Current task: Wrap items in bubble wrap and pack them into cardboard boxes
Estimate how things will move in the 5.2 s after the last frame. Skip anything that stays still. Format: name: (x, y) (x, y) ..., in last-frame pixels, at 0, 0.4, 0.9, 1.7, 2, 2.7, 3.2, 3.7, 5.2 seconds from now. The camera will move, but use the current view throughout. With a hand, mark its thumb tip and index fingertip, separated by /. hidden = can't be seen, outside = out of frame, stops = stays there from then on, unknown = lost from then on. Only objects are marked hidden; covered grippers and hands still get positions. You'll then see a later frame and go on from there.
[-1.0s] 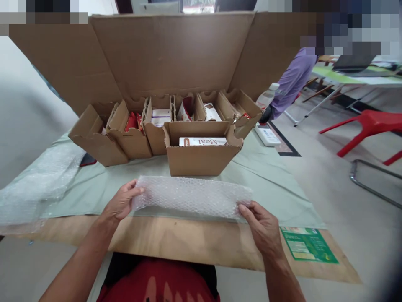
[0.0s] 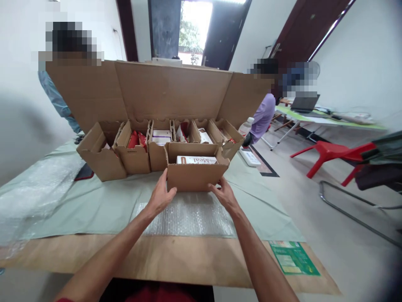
bubble wrap sheet: (187, 218) (187, 218) (180, 219) (178, 218) (183, 236) (182, 237) (176, 237) (179, 236) (169, 229)
cardboard box with Super Meal carton: (195, 170) (186, 169) stops
left hand: (173, 188)/(168, 167) (161, 191)/(154, 170) (134, 227)/(137, 216) (157, 238)/(161, 226) (152, 225)/(157, 218) (139, 204)/(134, 189) (156, 234)/(155, 212) (142, 276)/(154, 241) (129, 201)/(127, 200)
right hand: (209, 184)/(211, 175) (212, 193)/(214, 182) (223, 232)/(219, 224) (210, 226)/(204, 229) (219, 223)/(213, 225) (219, 203)/(218, 195) (201, 232)/(204, 214) (243, 285)/(229, 260) (215, 244)/(214, 232)

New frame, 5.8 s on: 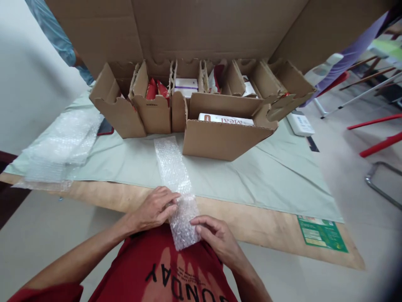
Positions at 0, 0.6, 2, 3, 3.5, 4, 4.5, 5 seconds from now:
bubble wrap sheet: (177, 191) (168, 169) (175, 180) (177, 196) (180, 183) (200, 194) (218, 90) (199, 125)
left hand: (173, 200)/(181, 194) (162, 190)/(160, 173) (163, 198)/(166, 192) (167, 193)/(172, 189) (179, 195)/(175, 178) (192, 200)/(199, 193) (187, 173)/(191, 170) (186, 175)/(191, 172)
right hand: (196, 224)/(190, 219) (184, 194)/(180, 180) (177, 197)/(172, 192) (190, 188)/(189, 179) (177, 199)/(176, 191) (204, 193)/(202, 182) (237, 92)/(222, 93) (204, 119)/(190, 131)

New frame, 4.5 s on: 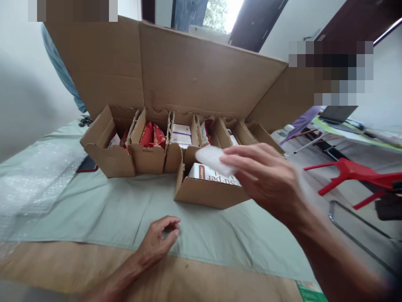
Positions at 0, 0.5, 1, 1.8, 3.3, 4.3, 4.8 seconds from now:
bubble wrap sheet: (215, 159) (192, 175) (188, 171) stops
cardboard box with Super Meal carton: (210, 183) (210, 183) (210, 183) (181, 195) (230, 231) (301, 254) hidden
left hand: (177, 229)/(182, 223) (176, 232)/(181, 227) (170, 215)/(169, 196) (165, 220)/(154, 189) (192, 284)/(190, 252) unknown
right hand: (233, 167)/(220, 166) (197, 169)/(183, 181) (290, 191)/(284, 184) (227, 226)/(225, 193) (271, 248)/(263, 217) (269, 289)/outside unknown

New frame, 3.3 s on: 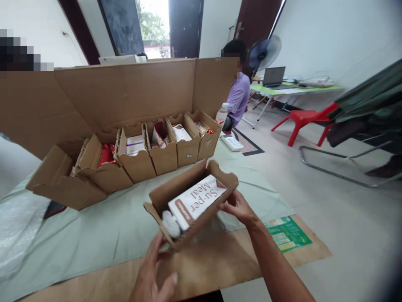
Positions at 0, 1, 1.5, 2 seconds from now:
cardboard box with Super Meal carton: (192, 206) (248, 199) hidden hidden
right hand: (217, 204)/(214, 183) (233, 237)/(281, 229) unknown

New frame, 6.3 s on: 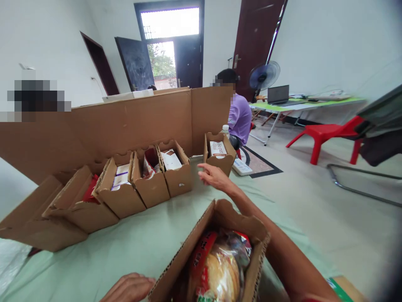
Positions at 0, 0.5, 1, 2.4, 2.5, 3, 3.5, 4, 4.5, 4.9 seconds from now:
cardboard box with Super Meal carton: (219, 155) (222, 161) (221, 161) (203, 167) stops
cardboard box with red snack bag: hidden hidden (199, 301) (132, 222) (125, 221) (118, 220) stops
right hand: (197, 171)/(194, 166) (230, 165)/(228, 162) (230, 171)/(230, 160) (169, 220)/(173, 208) (170, 225)/(173, 213) (178, 224)/(182, 218) (179, 222)/(184, 218) (178, 222)/(183, 218) outside outside

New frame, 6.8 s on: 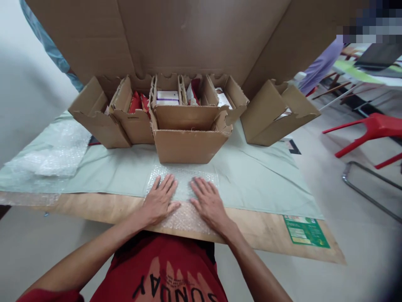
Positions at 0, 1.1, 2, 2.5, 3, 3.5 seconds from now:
bubble wrap sheet: (182, 200) (191, 187) (189, 198) (194, 215) (183, 190) (182, 191)
left hand: (178, 200)/(176, 180) (159, 182)/(159, 180) (158, 180)/(162, 171) (189, 209)/(196, 201) (177, 206)/(178, 188) (181, 214)/(180, 204)
right hand: (195, 194)/(193, 181) (221, 195)/(223, 184) (214, 203)/(215, 197) (206, 237)/(200, 229) (197, 200)/(199, 186) (198, 209)/(190, 206)

